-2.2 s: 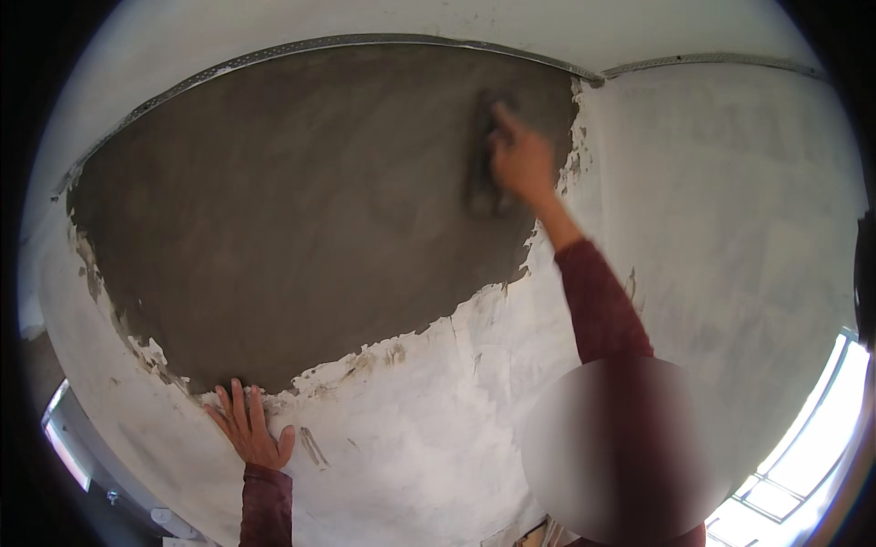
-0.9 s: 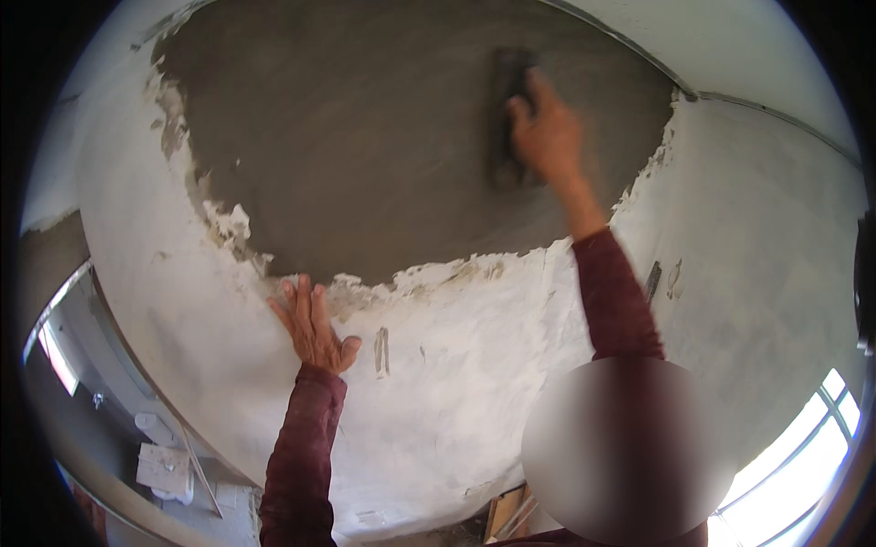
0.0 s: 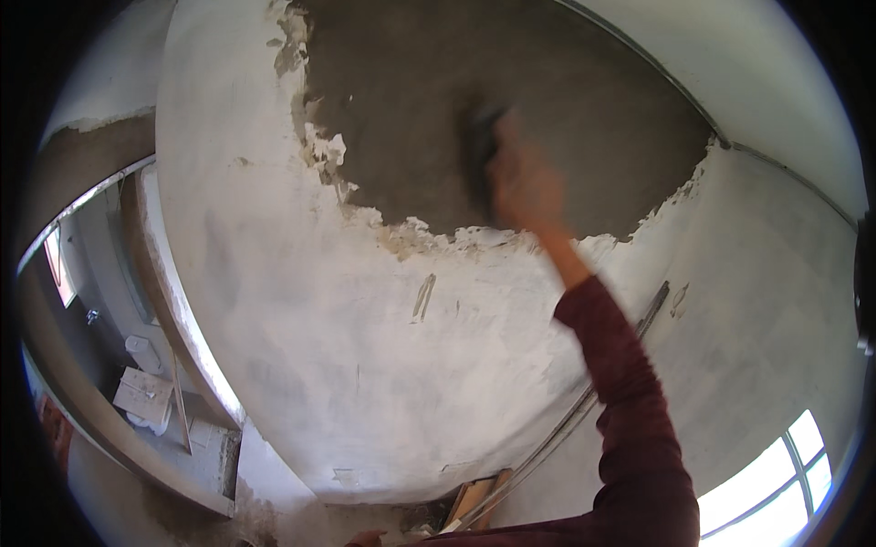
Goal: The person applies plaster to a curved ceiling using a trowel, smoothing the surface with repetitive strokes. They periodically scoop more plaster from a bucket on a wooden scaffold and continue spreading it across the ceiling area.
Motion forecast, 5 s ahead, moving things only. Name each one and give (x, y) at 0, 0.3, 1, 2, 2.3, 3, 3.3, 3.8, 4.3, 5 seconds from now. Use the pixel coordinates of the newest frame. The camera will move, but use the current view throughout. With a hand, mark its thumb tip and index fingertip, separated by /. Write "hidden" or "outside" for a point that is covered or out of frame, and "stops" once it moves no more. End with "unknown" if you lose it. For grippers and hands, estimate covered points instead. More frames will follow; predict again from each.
black rectangular plastering float: (493, 164) (439, 263) (381, 284) (398, 272) (378, 148) (393, 229) (366, 59) (363, 92) (349, 39) (343, 71)
left hand: (386, 546)/(384, 527) outside/(360, 537) (360, 535)/(360, 524) (360, 512)/(353, 504) (315, 311)/(286, 280) (350, 251)/(313, 215) (358, 259)/(324, 219) (367, 262)/(336, 223) (368, 263)/(337, 224) (343, 262)/(307, 222)
right hand: (494, 168)/(500, 125) (440, 244)/(427, 210) (383, 286)/(342, 275) (398, 282)/(363, 270) (379, 151)/(348, 125) (400, 224)/(361, 212) (345, 38)/(329, 16) (359, 78)/(333, 58) (345, 20)/(324, 3) (326, 46)/(310, 27)

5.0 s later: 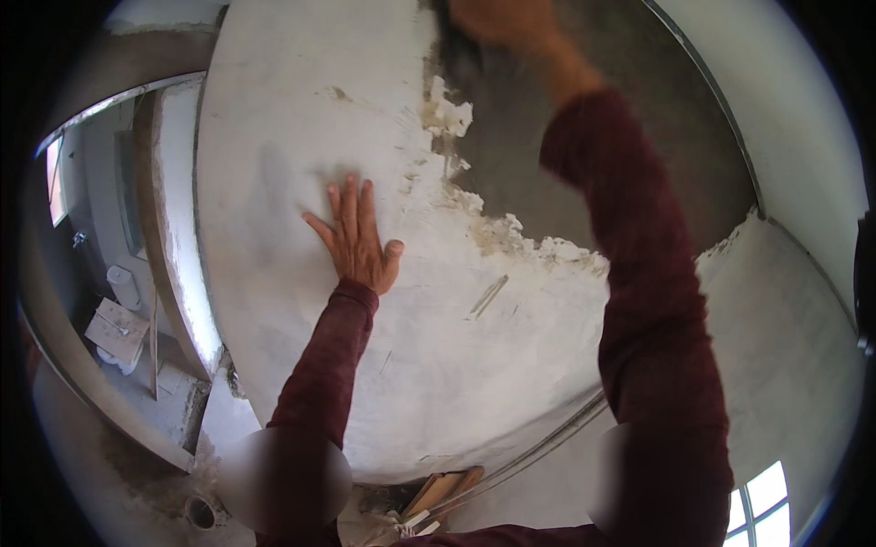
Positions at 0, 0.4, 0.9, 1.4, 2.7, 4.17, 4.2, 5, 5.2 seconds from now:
black rectangular plastering float: (461, 30) (550, 256) (625, 285) (585, 271) (607, 276) (565, 268) (588, 263) (637, 273) (638, 274)
left hand: (405, 240)/(363, 183) (420, 201)/(398, 125) (446, 217)/(424, 144) (438, 210)/(417, 140) (431, 212)/(415, 145) (424, 216)/(405, 146) (423, 216)/(403, 147) (494, 285)/(490, 227) (492, 279)/(490, 227)
right hand: outside (543, 269)/(534, 238) (634, 279)/(647, 260) (583, 264)/(595, 242) (608, 268)/(621, 246) (565, 267)/(572, 238) (584, 263)/(593, 236) (639, 268)/(649, 248) (638, 267)/(649, 249)

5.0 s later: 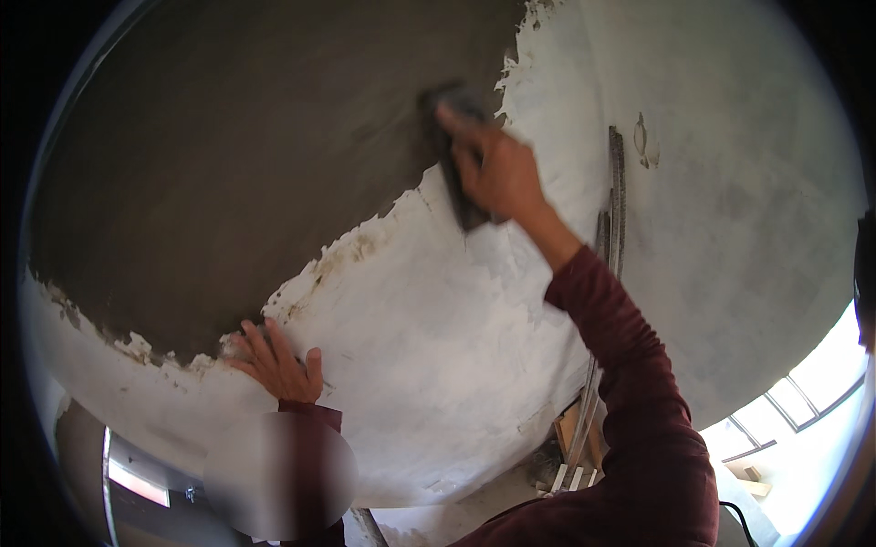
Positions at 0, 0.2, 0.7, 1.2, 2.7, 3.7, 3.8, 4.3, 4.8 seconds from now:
black rectangular plastering float: (464, 157) (463, 160) (501, 70) (443, 138) (338, 95) (279, 255) (196, 266) (142, 287) (117, 199)
left hand: (317, 352)/(263, 317) (315, 345)/(266, 315) (315, 343)/(267, 316) (312, 347)/(261, 322) (331, 383)/(278, 349) (296, 257)/(241, 246) (206, 256)/(155, 260) (130, 272)/(98, 253) (114, 175)/(102, 137)
right hand: (463, 148)/(444, 114) (455, 152)/(442, 117) (488, 54)/(485, 23) (442, 138)/(411, 101) (323, 84)/(320, 50) (415, 338)/(398, 296) (468, 381)/(453, 354) (533, 435)/(534, 434) (520, 438)/(518, 436)

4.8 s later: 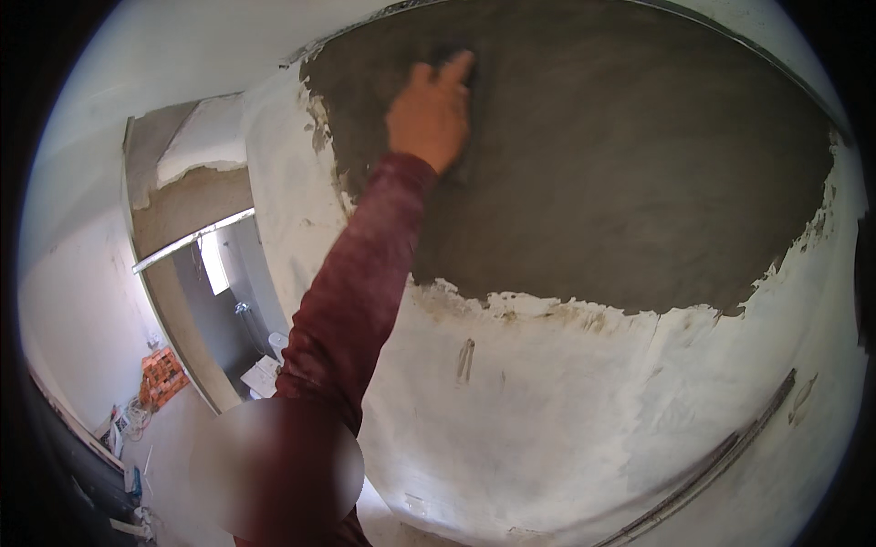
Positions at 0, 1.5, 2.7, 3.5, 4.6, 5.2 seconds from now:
black rectangular plastering float: (449, 109) outside outside outside (199, 416) (374, 181)
left hand: (459, 91)/(467, 53) outside outside outside (189, 429)/(191, 410) (364, 188)/(351, 145)
right hand: (509, 535)/(509, 533) outside outside outside outside (492, 543)/(489, 545)

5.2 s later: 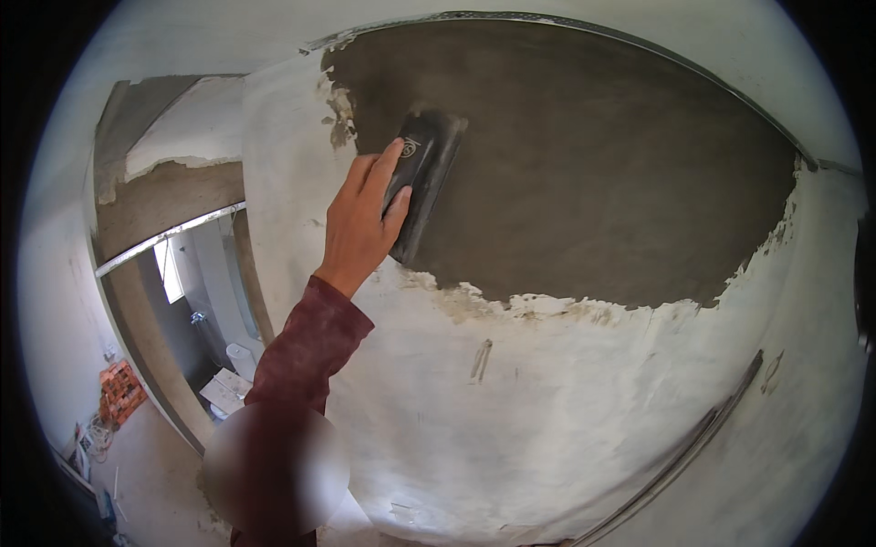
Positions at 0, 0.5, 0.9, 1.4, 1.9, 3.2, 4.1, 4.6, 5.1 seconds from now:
black rectangular plastering float: (419, 185) (475, 137) (422, 98) (405, 84) (547, 338) (480, 180) (477, 163) (485, 80) (431, 118)
left hand: (405, 191)/(399, 146) (469, 143)/(475, 102) (417, 89)/(412, 57) (402, 76)/(393, 48) (519, 336)/(539, 306) unknown
right hand: (496, 541)/(493, 543) (512, 538)/(508, 541) (507, 539)/(502, 540) (501, 541)/(496, 541) (553, 378)/(528, 366) (485, 187)/(470, 153) (490, 160)/(477, 123) (471, 75)/(457, 42) (430, 109)/(412, 78)

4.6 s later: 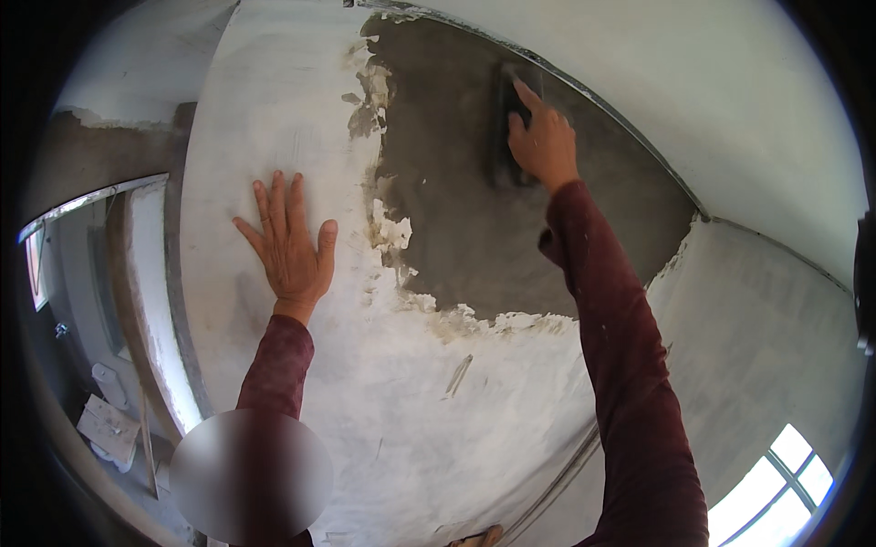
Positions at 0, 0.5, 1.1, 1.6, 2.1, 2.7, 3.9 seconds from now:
black rectangular plastering float: (517, 126) (451, 140) (495, 152) (466, 132) (438, 136) (494, 149) (514, 162)
right hand: (506, 116)/(507, 81) (454, 131)/(448, 93) (491, 145)/(489, 106) (450, 124)/(444, 85) (433, 128)/(425, 93) (487, 150)/(485, 113) (514, 156)/(515, 123)

